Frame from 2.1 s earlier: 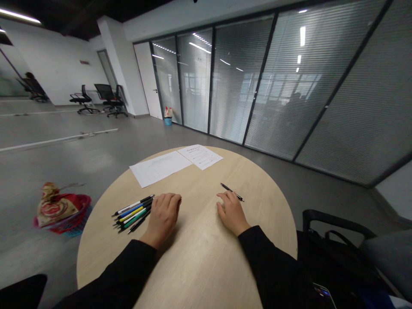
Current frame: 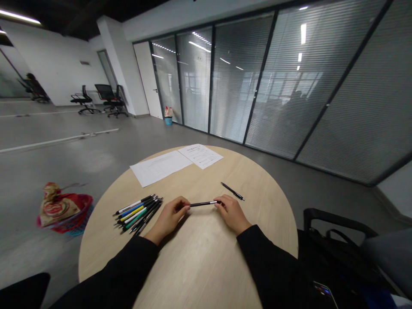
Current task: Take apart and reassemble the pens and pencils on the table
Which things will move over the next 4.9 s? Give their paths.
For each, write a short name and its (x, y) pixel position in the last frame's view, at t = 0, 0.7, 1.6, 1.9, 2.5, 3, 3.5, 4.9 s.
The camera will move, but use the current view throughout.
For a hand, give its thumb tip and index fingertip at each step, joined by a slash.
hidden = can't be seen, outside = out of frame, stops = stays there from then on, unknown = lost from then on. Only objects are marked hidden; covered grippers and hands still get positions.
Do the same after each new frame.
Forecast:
right hand: (216, 204)/(212, 203) (221, 201)/(217, 200) (222, 201)/(220, 203) (222, 201)/(220, 203) (221, 200)/(219, 204) (222, 198)/(221, 205) (221, 198)/(221, 206) (216, 203)/(215, 207)

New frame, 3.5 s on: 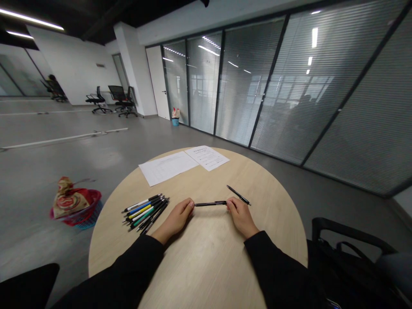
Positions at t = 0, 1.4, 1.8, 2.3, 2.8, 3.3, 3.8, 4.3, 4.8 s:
right hand: (228, 200)/(227, 209) (223, 206)/(221, 210) stops

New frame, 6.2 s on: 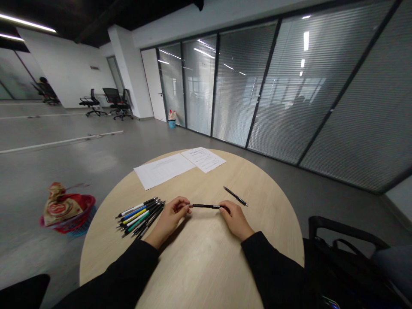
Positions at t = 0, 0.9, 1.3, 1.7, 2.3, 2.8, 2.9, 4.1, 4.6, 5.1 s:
thin pen ink refill: hidden hidden hidden hidden hidden (191, 208) (191, 208) (193, 206) (197, 209) (201, 213)
left hand: (192, 207)/(190, 205) (188, 213)/(189, 214) (189, 211)/(189, 205) (190, 210)/(190, 213) (191, 211)/(190, 215) (190, 211)/(190, 212) (189, 210)/(189, 212) (188, 208)/(187, 211) (191, 211)/(190, 214) (194, 213)/(193, 218)

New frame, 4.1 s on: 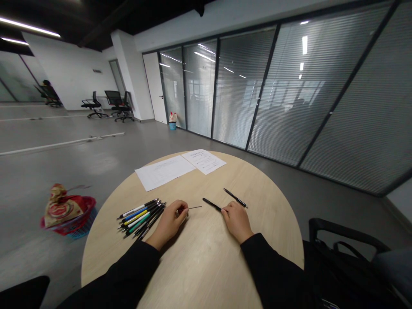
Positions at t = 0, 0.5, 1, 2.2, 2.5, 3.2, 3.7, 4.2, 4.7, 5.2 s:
thin pen ink refill: (194, 207) (197, 210) (201, 214) (204, 214) (205, 211) stops
left hand: (188, 210)/(188, 212) (192, 212)/(190, 216) (195, 215)/(193, 219) (196, 215)/(195, 218) (192, 213)/(196, 212) (185, 206)/(186, 208) (195, 217)/(195, 219) (192, 212)/(193, 212) (180, 209)/(184, 211) (197, 218)/(200, 206)
right hand: (223, 209)/(222, 213) (220, 210)/(218, 209) (215, 214)/(214, 217) (215, 214)/(213, 217) (219, 211)/(216, 214) (220, 211)/(218, 214) (217, 214)/(217, 217) (219, 213)/(218, 214) (230, 207)/(226, 211) (223, 212)/(221, 213)

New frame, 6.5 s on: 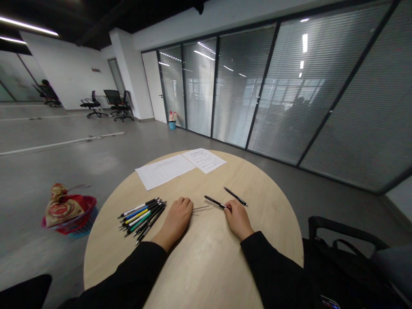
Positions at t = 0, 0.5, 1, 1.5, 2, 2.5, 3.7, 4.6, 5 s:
black click pen (barrel): (216, 203) (219, 197) (218, 198) (217, 200) (216, 201) (209, 208) (208, 208) stops
thin pen ink refill: (200, 208) (192, 198) (193, 198) (193, 200) (192, 201) (193, 207) hidden hidden hidden
left hand: (189, 209)/(192, 212) (185, 205)/(187, 203) (185, 205)/(186, 205) (183, 205)/(186, 204) (182, 204)/(186, 204) (190, 208)/(193, 207) stops
right hand: (227, 209)/(225, 209) (228, 204)/(226, 204) (228, 204)/(226, 205) (228, 205)/(225, 205) (228, 205)/(224, 205) (222, 210)/(218, 208) (221, 210)/(216, 210) (220, 212)/(215, 212) (219, 212)/(215, 213)

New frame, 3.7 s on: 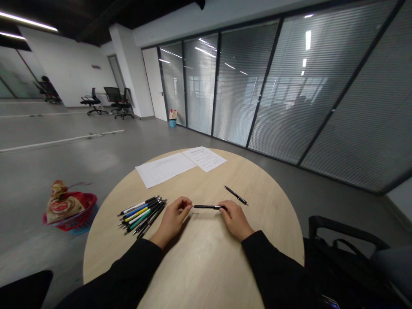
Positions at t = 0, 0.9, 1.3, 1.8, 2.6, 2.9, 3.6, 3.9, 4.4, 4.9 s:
left hand: (191, 206)/(191, 207) (191, 205)/(190, 206) (191, 205)/(190, 205) (189, 206)/(192, 203) (193, 211)/(194, 215) (188, 206)/(189, 206) (188, 206)/(190, 206) (190, 208)/(192, 209) (193, 209)/(194, 205) (192, 208)/(193, 210)

